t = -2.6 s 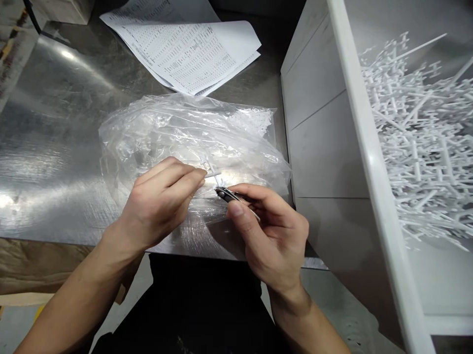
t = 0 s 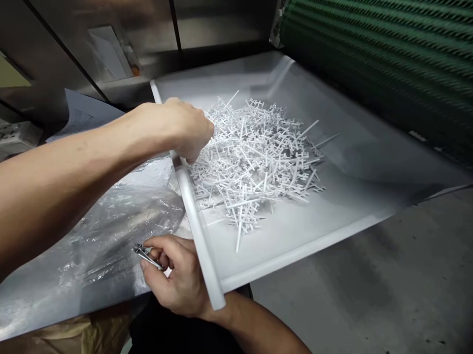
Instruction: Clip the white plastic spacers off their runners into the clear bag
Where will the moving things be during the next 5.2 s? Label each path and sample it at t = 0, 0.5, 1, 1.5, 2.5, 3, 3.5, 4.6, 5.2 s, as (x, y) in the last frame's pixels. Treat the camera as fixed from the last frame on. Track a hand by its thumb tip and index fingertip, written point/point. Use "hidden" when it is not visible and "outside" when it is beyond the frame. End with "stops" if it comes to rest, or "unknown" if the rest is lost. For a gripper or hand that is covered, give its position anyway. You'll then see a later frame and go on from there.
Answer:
metal nail clipper: (149, 258) (151, 255) (147, 258) (150, 258) (127, 228) (118, 199) (133, 219) (143, 231) (153, 224)
clear plastic bag: (118, 226) (118, 226) (118, 226) (118, 226) (118, 226) (102, 212) (115, 206) stops
white plastic spacer runner: hidden hidden hidden hidden (113, 249) (131, 249) (132, 228) (138, 244) (144, 238)
left hand: (200, 150)/(192, 142) (187, 166)/(188, 157) (227, 153)/(205, 154) (248, 178)/(237, 186) (119, 250)/(107, 242) (129, 250)/(130, 247) (124, 234)/(134, 230) (136, 248)/(134, 249) (137, 241)/(140, 242)
right hand: (142, 266)/(139, 248) (140, 263)/(141, 248) (137, 266)/(137, 245) (137, 263)/(138, 246) (118, 232)/(130, 229) (117, 207)/(122, 204) (131, 224)/(134, 218) (138, 233)/(141, 230) (148, 223)/(152, 226)

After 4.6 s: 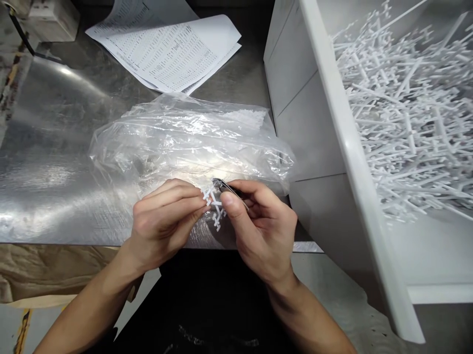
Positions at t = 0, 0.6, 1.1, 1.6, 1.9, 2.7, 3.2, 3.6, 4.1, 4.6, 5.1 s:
metal nail clipper: (226, 190) (241, 184) (234, 191) (235, 192) (239, 187) (235, 198) (239, 192) (231, 201) (243, 190) (242, 196) (244, 191)
white plastic spacer runner: (214, 203) (226, 198) (224, 197) (226, 199) (229, 198) (211, 186) (211, 174) (214, 179) (212, 172) (205, 172) (224, 201)
left hand: (207, 205)/(214, 208) (213, 199)/(224, 202) (210, 195)/(220, 199) (209, 195)/(221, 201) (212, 194)/(226, 200) (204, 183)/(210, 185) (203, 172)/(207, 177) (206, 176)/(211, 179) (205, 171)/(207, 175) (200, 173)/(205, 176) (212, 203)/(225, 202)
right hand: (220, 191)/(221, 188) (236, 181)/(237, 187) (230, 194)/(232, 189) (229, 196)/(232, 190) (234, 188)/(236, 188) (228, 200)/(231, 195) (235, 195)/(236, 191) (225, 203)/(226, 196) (238, 191)/(240, 189) (238, 199)/(242, 191) (237, 196)/(244, 188)

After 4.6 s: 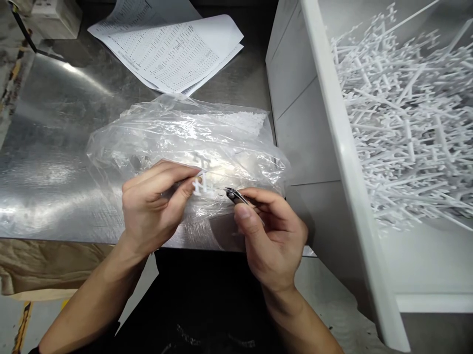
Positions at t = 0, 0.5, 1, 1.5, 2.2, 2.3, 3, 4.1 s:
metal nail clipper: (238, 199) (240, 194) (236, 187) (239, 188) (241, 191) (236, 194) (236, 193) (233, 197)
white plastic spacer runner: (202, 174) (220, 204) (220, 200) (221, 203) (223, 200) (223, 200) (227, 200) (208, 185)
left hand: (197, 174)/(202, 178) (209, 205)/(221, 205) (207, 205)/(220, 203) (210, 204)/(218, 206) (212, 200)/(222, 202) (212, 200)/(221, 203) (210, 201)/(224, 204) (201, 187)/(208, 191)
right hand: (234, 202)/(238, 194) (233, 199)/(240, 191) (233, 186)/(235, 187) (232, 189)/(239, 189) (234, 191)/(240, 192) (230, 194)/(236, 192) (233, 192)/(234, 192) (227, 197)/(230, 193)

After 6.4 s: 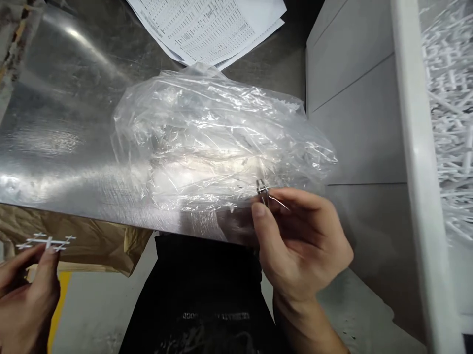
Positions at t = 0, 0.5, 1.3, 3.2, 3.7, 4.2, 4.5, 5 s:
metal nail clipper: (265, 196) (249, 189) (281, 248) outside outside (315, 310) (332, 322) (317, 312)
clear plastic bag: (218, 138) (221, 141) (266, 224) stops
right hand: (255, 205)/(270, 192) (253, 189)/(244, 197) (261, 234)/(280, 252) outside outside/(335, 349) (308, 333)/(304, 294) (325, 338)/(315, 307) (314, 325)/(301, 293)

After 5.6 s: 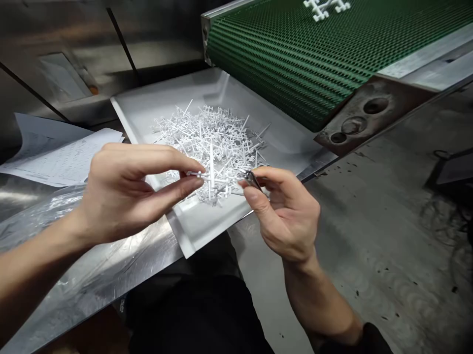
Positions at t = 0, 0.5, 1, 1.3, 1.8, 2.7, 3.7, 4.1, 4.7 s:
metal nail clipper: (253, 182) (260, 180) (244, 189) (231, 199) (234, 187) (236, 169) (221, 181) (217, 158) (214, 164)
white plastic spacer runner: (212, 179) (214, 188) (203, 190) (197, 195) (190, 196) (203, 197) (200, 206) (188, 198) (177, 193)
left hand: (204, 177)/(203, 181) (196, 181)/(195, 182) (188, 186)/(193, 190) (182, 195)/(191, 200) (175, 190)/(177, 201) (186, 203)/(188, 216) (177, 211)/(190, 216) (184, 197)/(187, 200) (182, 201)/(177, 194)
right hand: (247, 191)/(251, 177) (247, 186)/(260, 171) (232, 193)/(242, 176) (225, 197)/(229, 181) (222, 191)/(231, 176) (224, 180)/(235, 168) (206, 195)/(226, 182) (202, 175)/(220, 165) (209, 174)/(207, 160)

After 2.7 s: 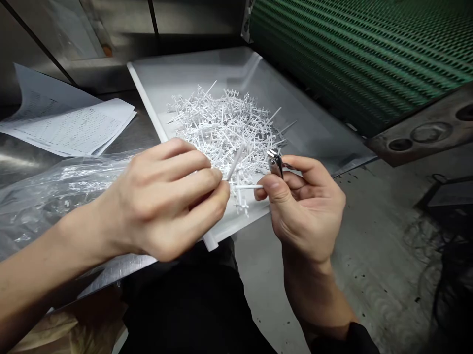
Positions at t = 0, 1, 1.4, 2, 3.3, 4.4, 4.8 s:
metal nail clipper: (277, 162) (260, 173) (269, 146) (264, 153) (267, 158) (257, 171) (340, 203)
white plastic spacer runner: (235, 189) (234, 199) (226, 188) (213, 181) (211, 192) (225, 198) hidden
left hand: (219, 193)/(217, 207) (208, 201)/(224, 208) (218, 186)/(223, 190) (221, 191)/(210, 182) (210, 196)/(201, 181) unknown
right hand: (260, 173)/(274, 161) (245, 187)/(261, 175) (248, 164)/(266, 155) (249, 164)/(260, 146) (255, 162)/(262, 137) (251, 176)/(249, 168) (338, 209)/(313, 199)

